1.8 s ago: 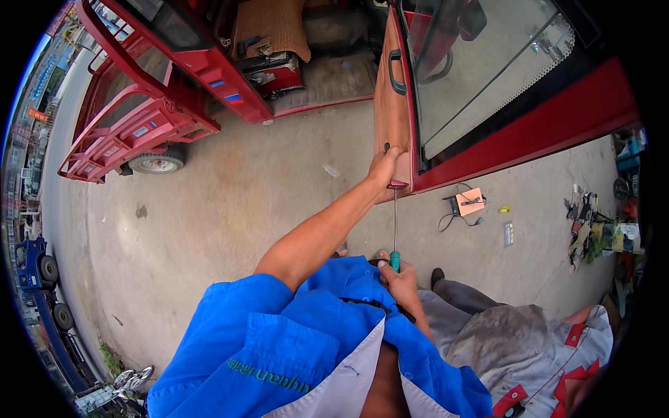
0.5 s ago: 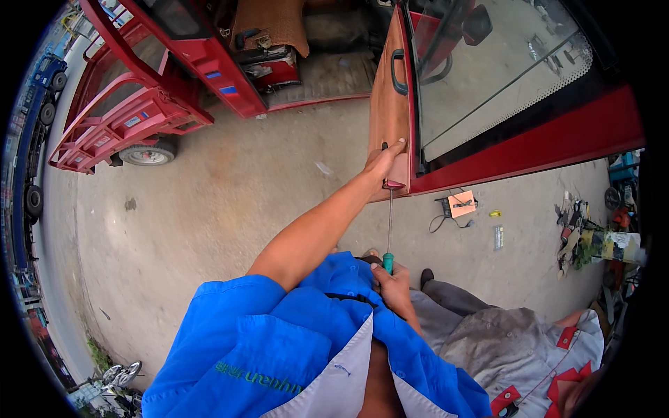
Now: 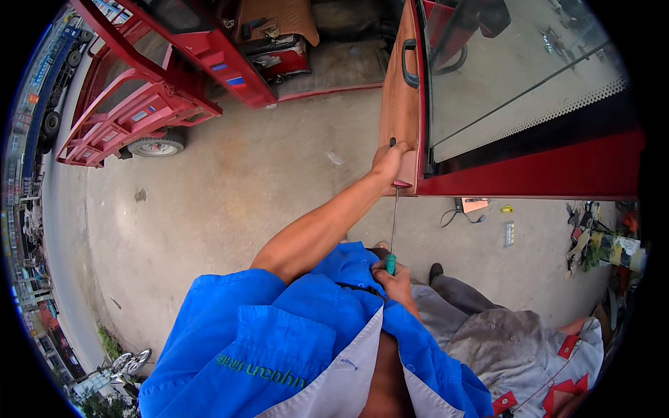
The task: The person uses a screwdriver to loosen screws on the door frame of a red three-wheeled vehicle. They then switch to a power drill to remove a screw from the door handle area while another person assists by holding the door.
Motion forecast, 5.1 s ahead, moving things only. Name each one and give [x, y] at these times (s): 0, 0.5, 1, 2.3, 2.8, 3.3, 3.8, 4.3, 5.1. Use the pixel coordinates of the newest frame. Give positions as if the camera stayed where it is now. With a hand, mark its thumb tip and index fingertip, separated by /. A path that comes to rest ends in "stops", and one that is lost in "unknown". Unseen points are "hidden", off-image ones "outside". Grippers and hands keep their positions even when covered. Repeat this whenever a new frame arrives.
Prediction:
red vehicle door with window: [462, 99] [463, 100] [460, 98] [455, 97] [454, 92] [449, 88] [449, 89] [451, 93] [443, 85]
left hand: [407, 146]/[411, 156] [406, 144]/[410, 155] [405, 143]/[409, 153] [400, 143]/[405, 153] [398, 142]/[405, 153] [400, 139]/[404, 149] [401, 138]/[406, 148] [402, 140]/[407, 149] [395, 133]/[403, 143]

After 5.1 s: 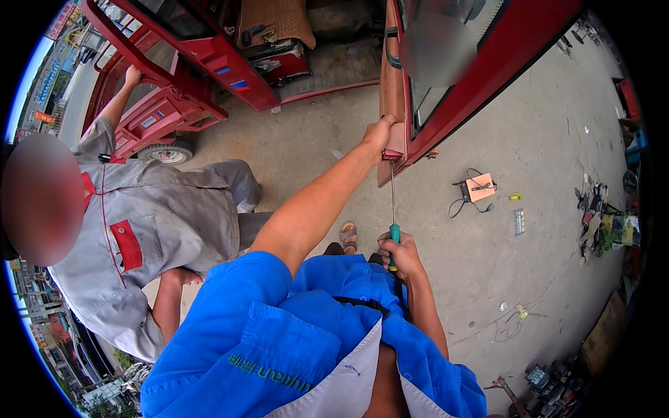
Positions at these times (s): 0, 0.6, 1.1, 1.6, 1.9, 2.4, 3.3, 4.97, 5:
red vehicle door with window: [434, 69] [431, 67] [443, 70] [453, 82] [448, 77] [448, 81] [447, 83] [446, 72] [445, 72]

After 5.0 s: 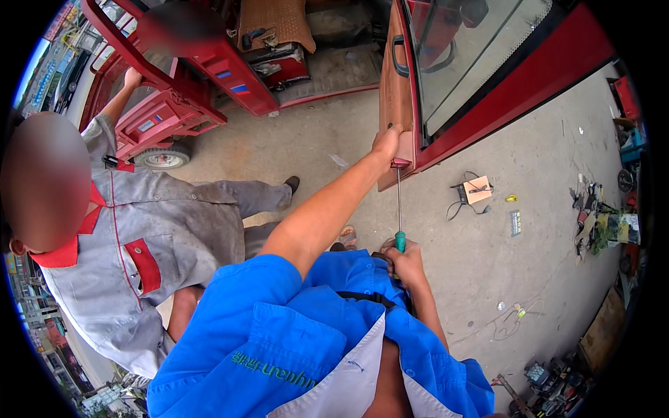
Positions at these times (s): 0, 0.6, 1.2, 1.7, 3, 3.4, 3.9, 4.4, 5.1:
green-handled screwdriver: [400, 223] [401, 227] [399, 224] [398, 225] [389, 192] [292, 130] [259, 122] [262, 118] [257, 81]
red vehicle door with window: [444, 77] [443, 78] [448, 86] [451, 92] [464, 83] stops
blue cordless drill: [251, 38] [251, 38] [251, 38] [251, 38] [251, 38] [251, 38] [251, 38] [254, 38] [268, 63]
left hand: [400, 128]/[406, 137] [400, 129]/[406, 138] [399, 131]/[406, 142] [399, 131]/[405, 141] [346, 142]/[358, 154] [301, 125]/[315, 132] [266, 118]/[272, 128] [271, 114]/[276, 122] [268, 74]/[269, 81]
right hand: [387, 250]/[386, 251] [399, 242]/[396, 249] [385, 250]/[385, 254] [385, 251]/[384, 254] [380, 218]/[380, 220] [294, 154]/[297, 156] [267, 67]/[271, 71] [244, 55]/[257, 46] [279, 89]/[280, 82]

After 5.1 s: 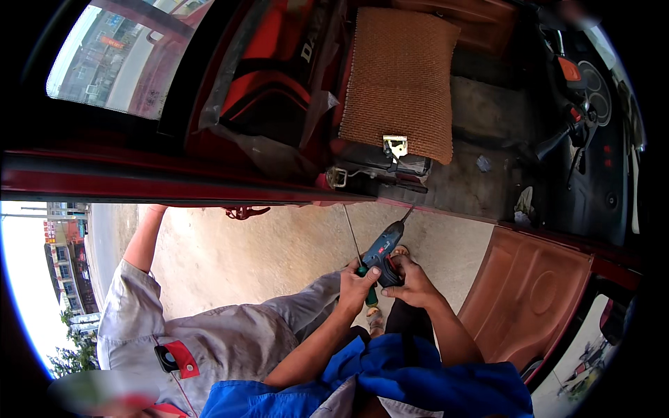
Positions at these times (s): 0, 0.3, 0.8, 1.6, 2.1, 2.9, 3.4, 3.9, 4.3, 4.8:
green-handled screwdriver: [360, 259] [337, 279] [324, 299] [332, 369] [334, 396] [319, 404] [314, 407] [316, 402] [318, 401] [329, 397]
red vehicle door with window: [559, 313] [559, 313] [559, 313] [559, 313] [559, 313] [535, 299] [514, 246] [502, 281] [505, 294] [501, 225]
blue cordless drill: [384, 251] [359, 282] [347, 305] [347, 396] outside outside outside outside outside [342, 416]
metal door latch mechanism: [395, 147] [395, 147] [396, 146] [366, 359] [352, 402] [327, 409] [325, 411] [329, 407] [324, 408] [335, 401]
left hand: [377, 266]/[375, 259] [365, 291]/[361, 288] [352, 316]/[351, 313] [340, 392]/[356, 377] [338, 417]/[349, 406] outside/[339, 410] outside/[335, 413] outside/[337, 410] outside/[333, 411] [344, 416]/[345, 406]
right hand: [383, 291]/[389, 264] [395, 241]/[396, 233] [403, 144]/[405, 138] [370, 357]/[375, 346] [414, 413]/[420, 406] [391, 392]/[398, 379] [357, 380]/[358, 360] [386, 363]/[392, 357] [392, 350]/[399, 348] [384, 239]/[401, 230]

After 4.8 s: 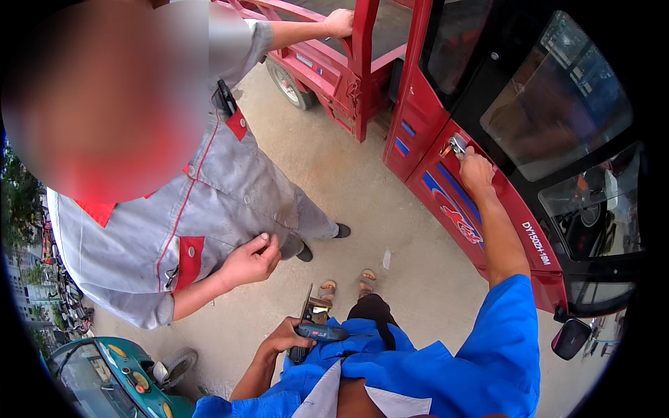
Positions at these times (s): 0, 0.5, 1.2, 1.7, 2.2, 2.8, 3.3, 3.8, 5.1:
green-handled screwdriver: [304, 308] [313, 315] [309, 310] [300, 318] [296, 313] stops
blue cordless drill: [319, 333] [333, 337] [328, 331] [322, 340] [316, 336] stops
left hand: [312, 341]/[315, 330] [328, 349]/[329, 336] [324, 344]/[325, 332] [317, 351]/[318, 342] [310, 347]/[313, 338] stops
right hand: [459, 155]/[469, 157] [457, 155]/[467, 156] [439, 154]/[463, 152] [445, 150]/[465, 151] [450, 164]/[465, 153] [458, 159]/[467, 159] [451, 170]/[466, 156] stops

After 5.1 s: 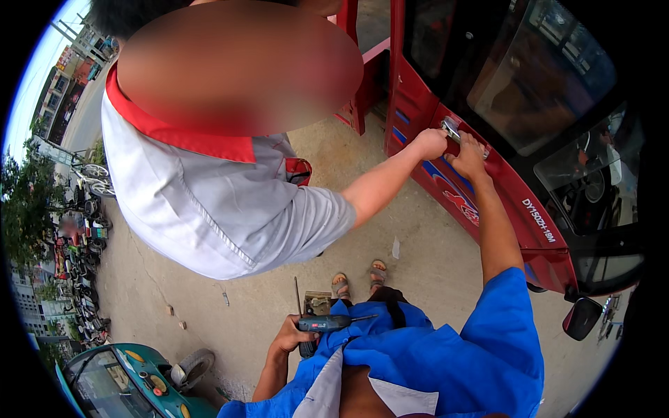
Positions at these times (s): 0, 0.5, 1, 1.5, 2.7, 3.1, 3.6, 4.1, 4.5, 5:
blue cordless drill: [321, 324] [323, 323] [322, 322] [321, 323] [315, 324] [314, 323] [311, 323] [312, 323] [306, 321] [302, 323]
bunch of keys: [430, 133] [430, 133] [430, 133] [430, 133] [425, 140] [433, 141] [435, 152] [444, 131] stops
left hand: [317, 337]/[317, 326] [316, 335]/[319, 324] [316, 334]/[317, 323] [314, 335]/[317, 325] [310, 335]/[312, 325] [308, 334]/[311, 324] [305, 335]/[308, 325] [305, 335]/[308, 324] [299, 331]/[302, 320] [294, 334]/[298, 324]
right hand: [450, 156]/[460, 132] [454, 155]/[461, 131] [456, 151]/[461, 130] [456, 145]/[465, 128] [439, 128]/[434, 136] [440, 131]/[434, 138] [442, 147]/[440, 145] [446, 133]/[463, 134] [445, 127]/[461, 133] [431, 149]/[450, 153]

